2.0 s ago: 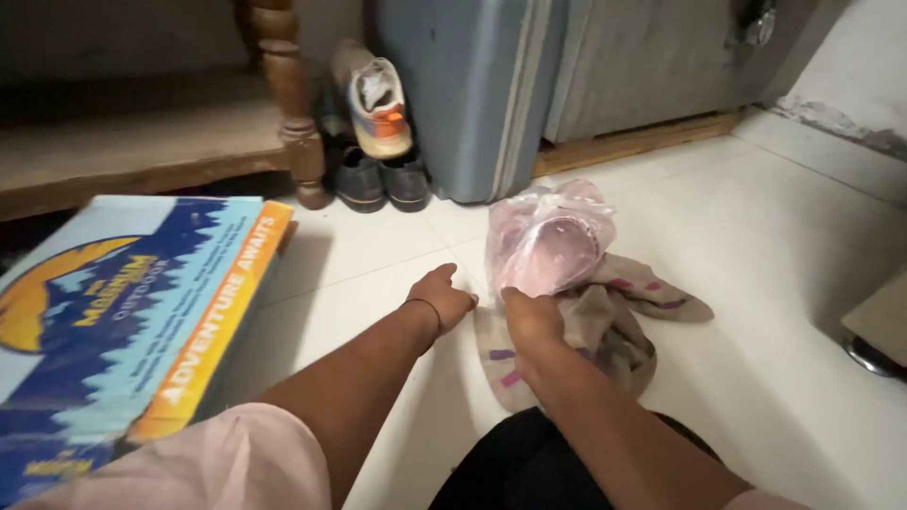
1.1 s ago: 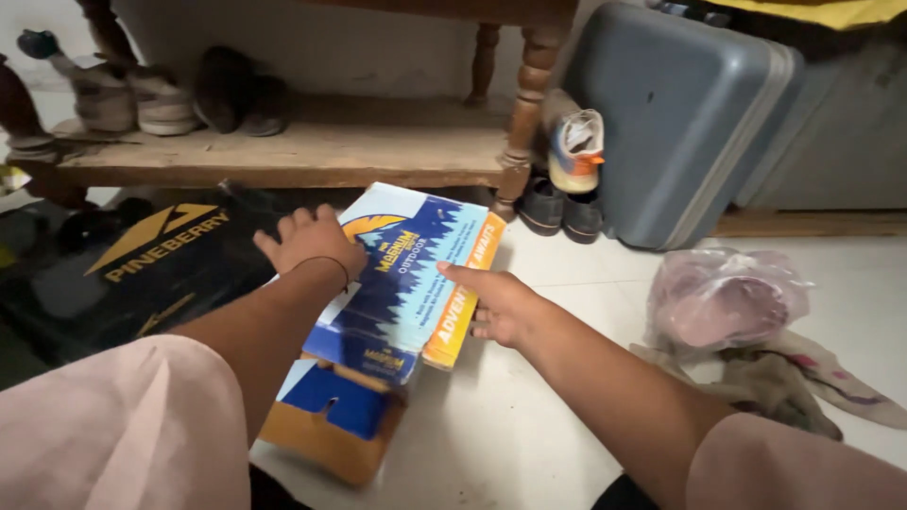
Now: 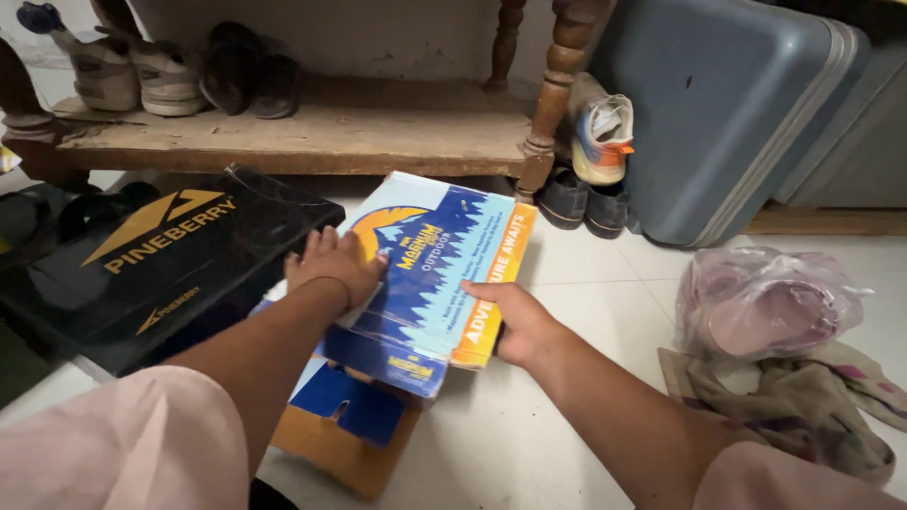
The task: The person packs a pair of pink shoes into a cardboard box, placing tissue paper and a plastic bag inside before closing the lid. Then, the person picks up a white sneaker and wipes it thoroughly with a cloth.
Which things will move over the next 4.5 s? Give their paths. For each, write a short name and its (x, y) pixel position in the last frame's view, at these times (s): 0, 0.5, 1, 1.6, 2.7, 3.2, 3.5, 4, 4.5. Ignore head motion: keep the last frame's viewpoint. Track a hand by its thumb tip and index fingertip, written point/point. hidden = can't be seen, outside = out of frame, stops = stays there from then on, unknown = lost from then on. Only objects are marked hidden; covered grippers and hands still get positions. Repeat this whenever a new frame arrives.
blue cardboard shoebox: (400, 315) (436, 320) (537, 342) (515, 344) (490, 329) (497, 345) (484, 322) (493, 330) (502, 326)
white tissue paper sheet: hidden hidden hidden hidden (517, 340) (528, 362) (531, 343) (532, 337) (530, 351)
left hand: (386, 258)/(353, 230) (409, 274)/(406, 294) (501, 287)/(461, 281) (429, 283)/(444, 269) (328, 224)/(277, 250) (426, 310)/(405, 304) (466, 350)/(441, 337) (470, 371)/(456, 330) (450, 351)/(429, 319)
right hand: (465, 284)/(455, 280) (525, 295)/(506, 289) (631, 315)/(601, 307) (618, 234)/(599, 214) (590, 436)/(556, 416) (553, 498)/(527, 451) (534, 463)/(513, 432) (517, 453)/(509, 412) (459, 437)/(467, 411)

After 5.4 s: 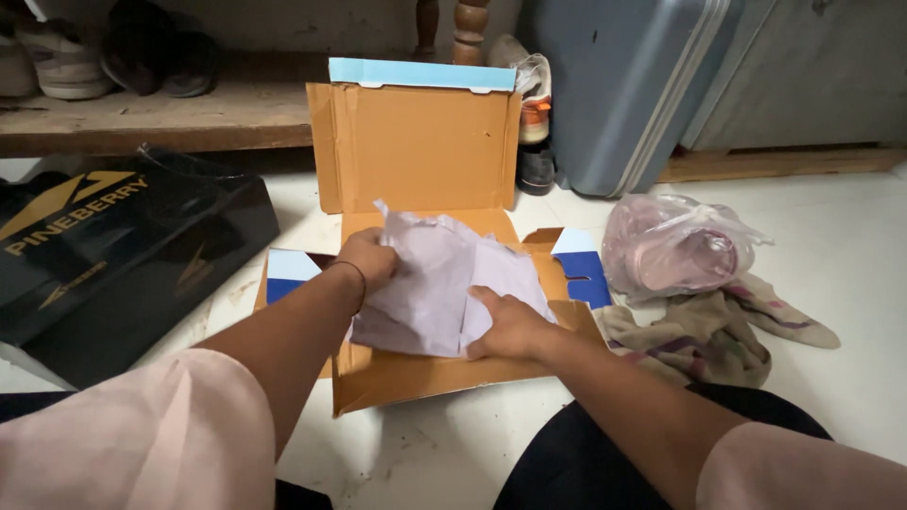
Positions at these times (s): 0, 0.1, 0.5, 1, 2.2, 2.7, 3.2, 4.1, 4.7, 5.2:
white tissue paper sheet: (446, 283) (452, 285) (456, 264) (437, 229) (474, 285) (460, 297) (471, 281) (457, 304) (448, 310) (444, 306)
left hand: (396, 260)/(392, 247) (405, 256)/(412, 254) (386, 236)/(396, 239) (342, 219)/(331, 219) (389, 320)/(410, 307) (416, 329)/(388, 293) (420, 285)/(413, 275) (451, 348)/(444, 323) (440, 387)/(436, 298) (442, 372)/(430, 322)
right hand: (470, 358)/(477, 289) (485, 339)/(492, 284) (520, 289)/(546, 262) (563, 248)/(556, 241) (576, 258)/(568, 251) (547, 284)/(534, 273) (567, 270)/(553, 267) (536, 309)/(553, 269) (465, 352)/(479, 299) (467, 348)/(499, 296)

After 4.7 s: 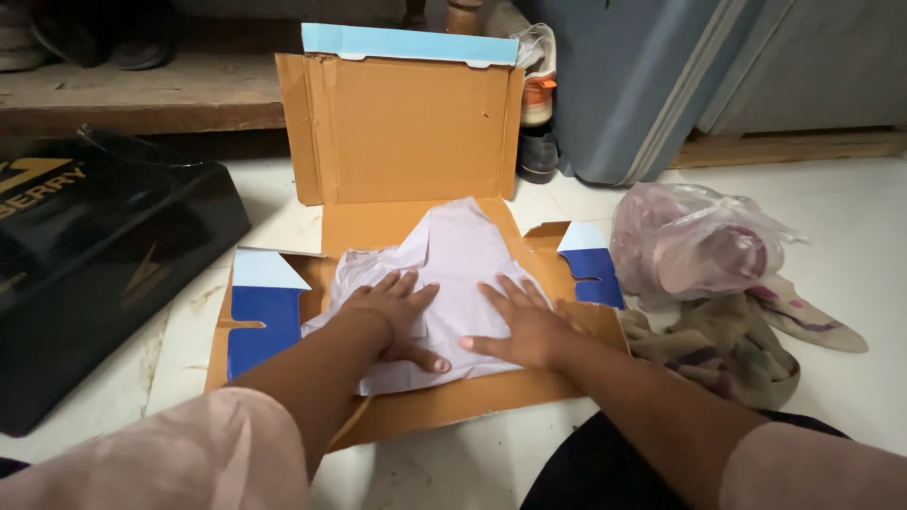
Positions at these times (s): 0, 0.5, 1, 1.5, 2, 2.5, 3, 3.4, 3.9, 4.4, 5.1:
white tissue paper sheet: (446, 297) (442, 293) (436, 287) (446, 288) (439, 294) (436, 302) (430, 298) (426, 297) (455, 283) (448, 291) (440, 298)
left hand: (436, 381)/(433, 284) (438, 364)/(426, 310) (438, 371)/(408, 282) (426, 369)/(411, 277) (417, 317)/(385, 281) (425, 295)/(380, 277) (358, 254)/(357, 247) (380, 261)/(347, 198) (439, 319)/(415, 261) (447, 329)/(408, 274) (451, 360)/(415, 273)
right hand: (464, 344)/(480, 286) (466, 339)/(501, 283) (454, 329)/(469, 285) (419, 333)/(425, 286) unknown

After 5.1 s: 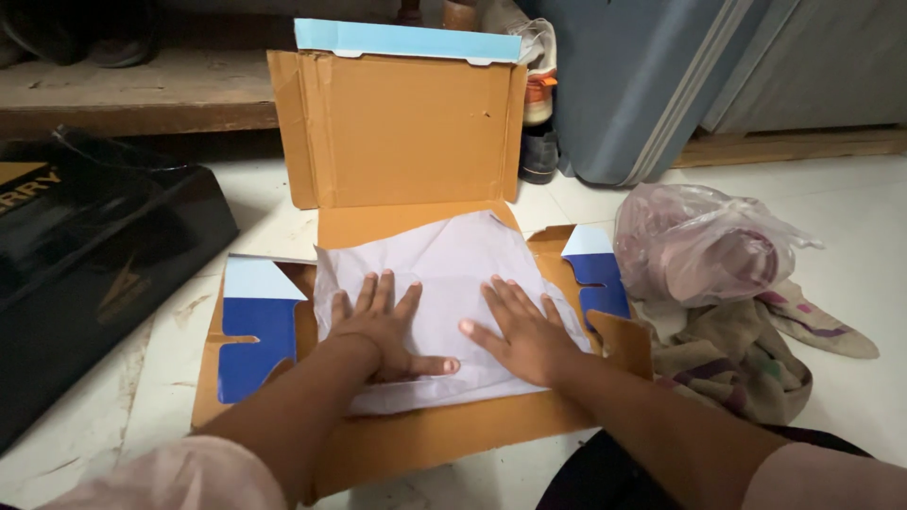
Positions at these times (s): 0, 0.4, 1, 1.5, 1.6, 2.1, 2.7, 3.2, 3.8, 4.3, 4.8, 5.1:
left hand: (457, 377)/(417, 282) (445, 380)/(417, 278) (455, 374)/(426, 283) (439, 417)/(428, 299) (434, 416)/(428, 295) (429, 411)/(426, 291) (429, 411)/(435, 288) (434, 412)/(439, 287) (493, 379)/(465, 285) (440, 411)/(431, 294) (428, 403)/(406, 284) (438, 331)/(389, 260)
right hand: (467, 332)/(489, 285) (415, 328)/(426, 279) (475, 316)/(513, 270) (473, 316)/(510, 269) (472, 316)/(511, 270) (397, 307)/(410, 266) (481, 298)/(529, 262) (452, 326)/(486, 278) (483, 322)/(521, 280) (483, 322)/(523, 281) (489, 319)/(545, 283) (506, 315)/(547, 287)

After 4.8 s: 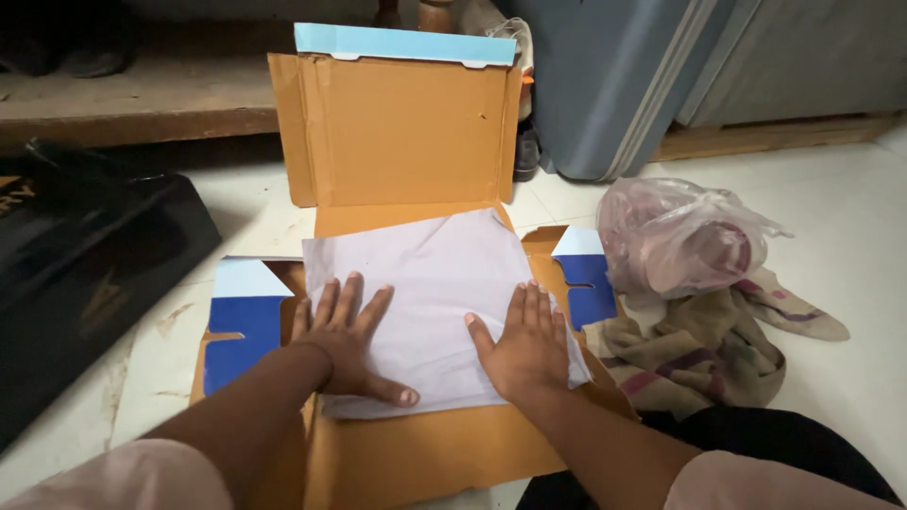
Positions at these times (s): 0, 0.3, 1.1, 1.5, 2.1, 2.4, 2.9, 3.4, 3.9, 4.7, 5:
pink shoes in a clear plastic bag: (682, 237) (682, 237) (682, 237) (682, 237) (682, 237) (682, 237) (683, 233) (683, 229) (710, 203) (540, 125) (448, 181)
left hand: (410, 410)/(387, 289) (419, 336)/(368, 266) (427, 359)/(395, 288) (426, 359)/(394, 284) (496, 272)/(468, 255) (578, 260)/(551, 241) (678, 260)/(606, 231) (661, 249)/(637, 232) (667, 210)/(658, 179) (475, 136)/(473, 104) (385, 202)/(387, 170)
right hand: (470, 322)/(525, 284) (488, 317)/(528, 288) (451, 297)/(475, 248) (461, 308)/(501, 277) (594, 221)/(577, 214) (693, 239)/(695, 216) (710, 244)/(784, 243) (724, 249)/(720, 246) (737, 234)/(736, 230) (554, 167)/(551, 147) (452, 241)/(457, 206)

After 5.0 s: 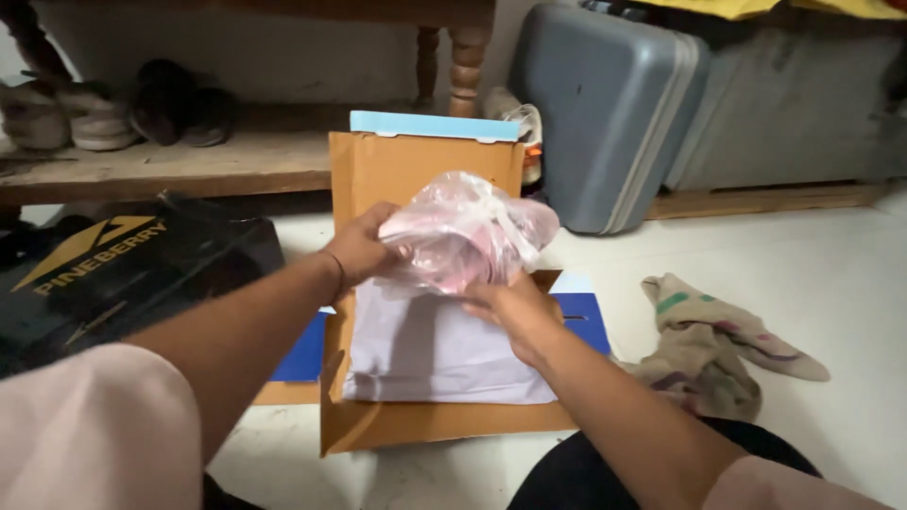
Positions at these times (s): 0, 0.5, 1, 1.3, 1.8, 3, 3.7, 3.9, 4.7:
blue cardboard shoebox: (437, 290) (437, 290) (437, 290) (437, 290) (428, 282) (432, 269) (439, 271) stops
pink shoes in a clear plastic bag: (465, 234) (447, 293) (445, 301) (449, 297) (460, 294) (447, 280) stops
left hand: (410, 252)/(413, 225) (395, 312)/(408, 281) (405, 319)/(416, 270) (414, 325)/(427, 279) (415, 315)/(416, 266) (306, 319)/(276, 330) (404, 318)/(351, 296) (401, 317)/(332, 269) (395, 318)/(346, 272)
right hand: (467, 285)/(472, 255) (491, 324)/(486, 314) (493, 312)/(498, 258) (474, 321)/(454, 276) (460, 447)/(443, 395) (469, 337)/(447, 295) (465, 341)/(449, 305) (499, 288)/(501, 271) (551, 282)/(553, 286)

